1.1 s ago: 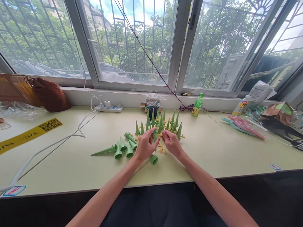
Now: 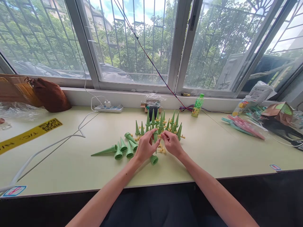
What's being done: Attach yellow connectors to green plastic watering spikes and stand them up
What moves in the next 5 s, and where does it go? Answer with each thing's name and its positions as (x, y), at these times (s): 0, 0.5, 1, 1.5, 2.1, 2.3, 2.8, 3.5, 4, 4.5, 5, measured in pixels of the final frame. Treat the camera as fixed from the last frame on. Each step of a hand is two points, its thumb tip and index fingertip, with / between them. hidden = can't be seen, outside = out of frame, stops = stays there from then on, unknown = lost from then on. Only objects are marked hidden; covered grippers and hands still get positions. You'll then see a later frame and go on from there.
left hand: (160, 139)/(158, 130) (159, 138)/(157, 129) (159, 139)/(158, 130) (160, 139)/(158, 130) (157, 139)/(158, 131) (159, 139)/(159, 134) (159, 138)/(160, 134) (159, 138)/(158, 140) (158, 140)/(159, 144) (160, 137)/(160, 138) (156, 137)/(159, 146)
right hand: (162, 134)/(164, 140) (162, 133)/(162, 139) (162, 134)/(163, 140) (162, 134)/(163, 140) (164, 131)/(167, 139) (164, 131)/(167, 139) (163, 132)/(167, 140) (164, 131)/(167, 138) (157, 139)/(160, 139) (162, 134)/(164, 138) (165, 133)/(165, 137)

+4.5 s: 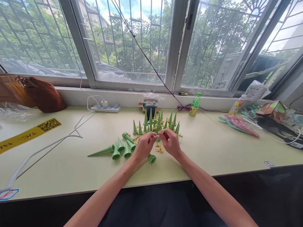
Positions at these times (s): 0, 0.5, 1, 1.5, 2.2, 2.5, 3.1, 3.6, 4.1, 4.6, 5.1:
green plastic watering spike: (159, 137) (159, 137) (167, 118) (160, 105) (143, 117) (139, 118) (138, 123) stops
left hand: (158, 137)/(158, 137) (154, 137)/(157, 146) (159, 141)/(154, 153) (160, 144)/(152, 152) (160, 144)/(152, 152) (160, 144)/(152, 151) (159, 145)/(152, 152) (160, 145)/(152, 152) (160, 145)/(153, 153) (150, 135)/(151, 138) (152, 134)/(151, 140)
right hand: (160, 134)/(162, 138) (162, 132)/(163, 137) (172, 111)/(172, 116) (159, 98)/(165, 104) (141, 108)/(147, 114) (138, 110)/(143, 115) (137, 114)/(140, 118) (136, 113)/(139, 118) (133, 112)/(137, 113) (153, 135)/(158, 142) (148, 160)/(153, 160)

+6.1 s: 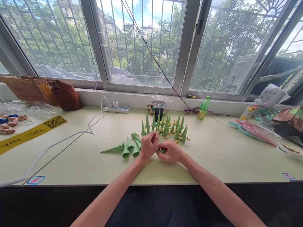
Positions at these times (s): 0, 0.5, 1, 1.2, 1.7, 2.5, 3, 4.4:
green plastic watering spike: (160, 151) (161, 135) (161, 136) stops
left hand: (158, 134)/(157, 140) (157, 134)/(158, 141) (159, 132)/(157, 139) (160, 131)/(156, 139) (160, 131)/(161, 133) (160, 132)/(157, 137) stops
right hand: (160, 153)/(162, 155) (164, 136)/(163, 140) (158, 142)/(162, 138) (158, 142)/(162, 138) (159, 139)/(161, 139) (159, 139)/(159, 139) (168, 135)/(167, 137) (166, 143)/(164, 142)

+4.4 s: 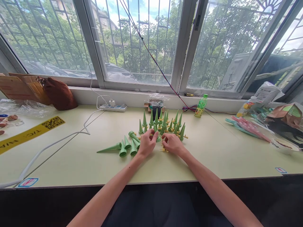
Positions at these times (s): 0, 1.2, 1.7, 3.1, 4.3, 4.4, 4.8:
small yellow connector: hidden hidden (163, 142) (163, 132) stops
right hand: (164, 141)/(162, 140) (162, 143)/(163, 143) (163, 142)/(162, 141) (163, 132)/(165, 135) (163, 133)/(164, 136) stops

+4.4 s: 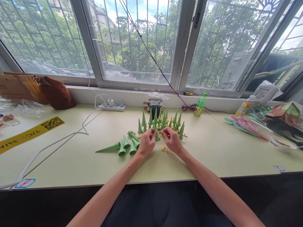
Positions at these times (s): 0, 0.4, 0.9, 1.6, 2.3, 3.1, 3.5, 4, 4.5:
left hand: (159, 132)/(156, 136) (160, 132)/(156, 137) (161, 133)/(156, 137) (162, 136)/(162, 136) (162, 135)/(163, 134) (160, 140)/(165, 135) (161, 134)/(160, 134) (162, 134)/(159, 142) (163, 137)/(158, 141)

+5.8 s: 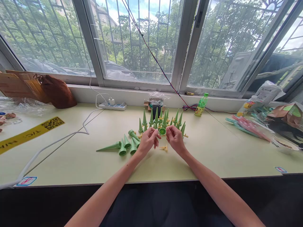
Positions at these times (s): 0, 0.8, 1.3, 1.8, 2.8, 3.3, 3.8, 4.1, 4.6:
left hand: (160, 129)/(158, 136) (163, 133)/(160, 140) (165, 137)/(163, 139) (163, 136)/(163, 135) (163, 134)/(161, 141) (165, 137)/(161, 137) (165, 137)/(161, 134) (157, 128)/(160, 136) (159, 129)/(164, 143)

